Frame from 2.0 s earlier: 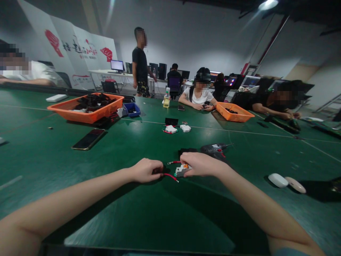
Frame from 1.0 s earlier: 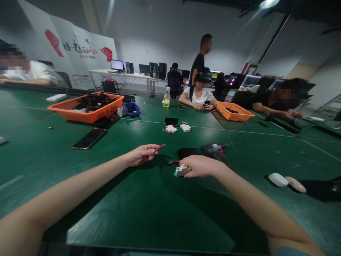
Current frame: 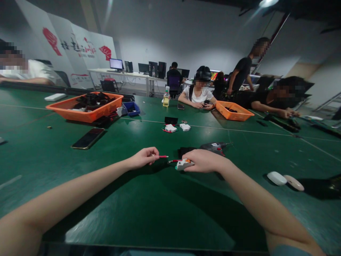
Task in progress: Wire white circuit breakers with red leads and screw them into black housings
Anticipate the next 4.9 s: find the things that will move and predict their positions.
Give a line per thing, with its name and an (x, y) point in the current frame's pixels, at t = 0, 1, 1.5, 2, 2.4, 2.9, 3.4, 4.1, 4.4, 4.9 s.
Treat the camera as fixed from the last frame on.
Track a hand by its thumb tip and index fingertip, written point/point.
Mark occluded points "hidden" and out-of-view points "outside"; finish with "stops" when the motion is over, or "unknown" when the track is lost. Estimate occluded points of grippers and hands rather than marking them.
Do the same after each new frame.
white circuit breaker with orange switch: (185, 164) (182, 166) (181, 167) (180, 169) (178, 169) (176, 169) stops
red lead wire: (158, 157) (162, 166) (162, 168) (163, 171) (164, 170) (162, 170) (160, 169) (159, 168) stops
black and red cordless drill: (216, 149) (216, 149) (216, 149) (216, 149) (216, 149) (216, 149) (216, 149) (220, 153) (221, 154) (242, 137)
left hand: (160, 157)/(158, 158) (161, 167)/(166, 167) (161, 170)/(166, 169) (161, 172)/(165, 171) (163, 171)/(165, 170) (166, 172)/(168, 167) (166, 172)/(167, 169) (164, 170)/(166, 168) stops
right hand: (186, 170)/(187, 168) (180, 171)/(180, 166) (180, 173)/(178, 167) (177, 175)/(179, 170) (176, 175)/(176, 169) (175, 178)/(173, 164) (175, 179)/(173, 163) (211, 157)/(220, 158) (214, 157)/(219, 161) (243, 134)/(225, 138)

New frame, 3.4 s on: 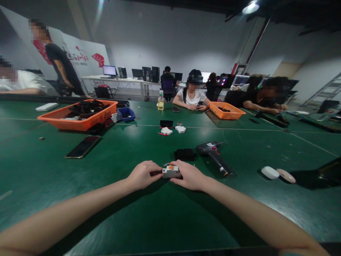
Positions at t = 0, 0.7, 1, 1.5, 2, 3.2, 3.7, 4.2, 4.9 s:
black and red cordless drill: (213, 154) (214, 153) (215, 154) (230, 137) (208, 161) (197, 169) (197, 169) (220, 149) (213, 153)
right hand: (172, 182)/(169, 166) (207, 157)/(216, 158) (210, 157)/(215, 160) (231, 134)/(216, 138) (211, 152)/(195, 167) (195, 158)/(185, 175) (195, 162)/(185, 175) (219, 151)/(203, 154) (210, 158)/(218, 157)

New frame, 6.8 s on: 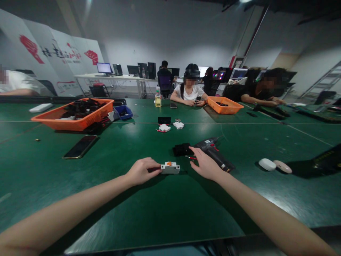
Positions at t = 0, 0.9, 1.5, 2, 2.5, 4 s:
red lead wire: (193, 158) (191, 162) (196, 162) (195, 161) (198, 163) (184, 166)
black plastic housing: (182, 149) (176, 154) (176, 151) stops
left hand: (160, 171)/(163, 168) (161, 172)/(163, 169) (160, 172)/(163, 169) (158, 170)/(162, 167) (157, 171)/(160, 165) (160, 171)/(167, 157)
right hand: (192, 161)/(189, 148) (189, 167)/(184, 156) (197, 167)/(197, 167) (197, 162)/(199, 163) (198, 163)/(201, 164) (187, 169)/(190, 170)

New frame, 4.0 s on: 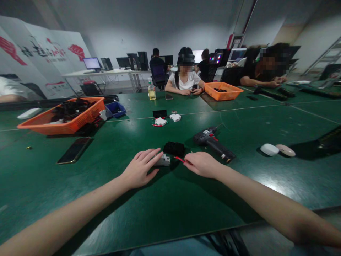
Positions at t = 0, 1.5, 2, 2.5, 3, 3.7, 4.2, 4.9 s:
red lead wire: (182, 160) (184, 152) (184, 152) (184, 153) (186, 156) (183, 160) (182, 161) (179, 161)
right hand: (185, 163)/(189, 164) (186, 154)/(190, 157) (186, 154)/(190, 158) (186, 154)/(189, 157) (190, 159)/(191, 157) (187, 160)/(189, 160) (185, 162)/(185, 161) (182, 162)/(182, 161)

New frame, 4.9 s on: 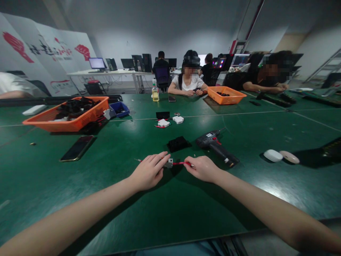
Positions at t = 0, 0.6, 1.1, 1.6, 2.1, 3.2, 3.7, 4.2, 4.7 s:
white circuit breaker with orange switch: (167, 163) (166, 163) (166, 163) (164, 163) (162, 163) stops
red lead wire: (139, 161) (139, 161) (139, 161) (139, 161) (130, 163) (133, 161) (131, 160) (131, 160) (128, 161)
left hand: (161, 169)/(171, 156) (161, 169)/(170, 157) (160, 169)/(169, 158) (161, 168)/(167, 159) (162, 168)/(165, 157) (163, 167)/(159, 158) (163, 167)/(160, 158) (162, 167)/(160, 160) (162, 167)/(160, 160)
right hand: (185, 165)/(186, 164) (184, 165)/(186, 165) (184, 167)/(183, 161) (188, 164)/(190, 165) (186, 168)/(186, 166) (183, 177)/(185, 172) (182, 174)/(184, 175) (181, 177)/(183, 172) (207, 148)/(219, 146)

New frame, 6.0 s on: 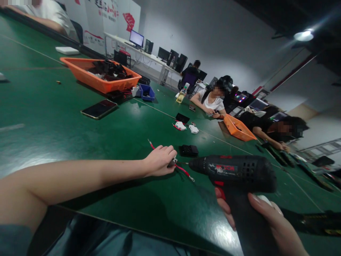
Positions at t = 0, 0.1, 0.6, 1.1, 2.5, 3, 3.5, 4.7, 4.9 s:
black and red cordless drill: (240, 188) (236, 187) (232, 186) (232, 185) (242, 189) (258, 167) (226, 164) (234, 171) (234, 171)
black plastic housing: (189, 151) (189, 151) (189, 151) (189, 151) (189, 151) (189, 151) (189, 151) (193, 157) (194, 158)
right hand: (244, 192)/(222, 190) (238, 188)/(219, 188) (233, 187)/(217, 189) (233, 187)/(218, 188) (237, 188)/(217, 187) (246, 166)/(231, 162) (220, 166)/(226, 165) (204, 167)/(205, 157) (205, 165)/(206, 157)

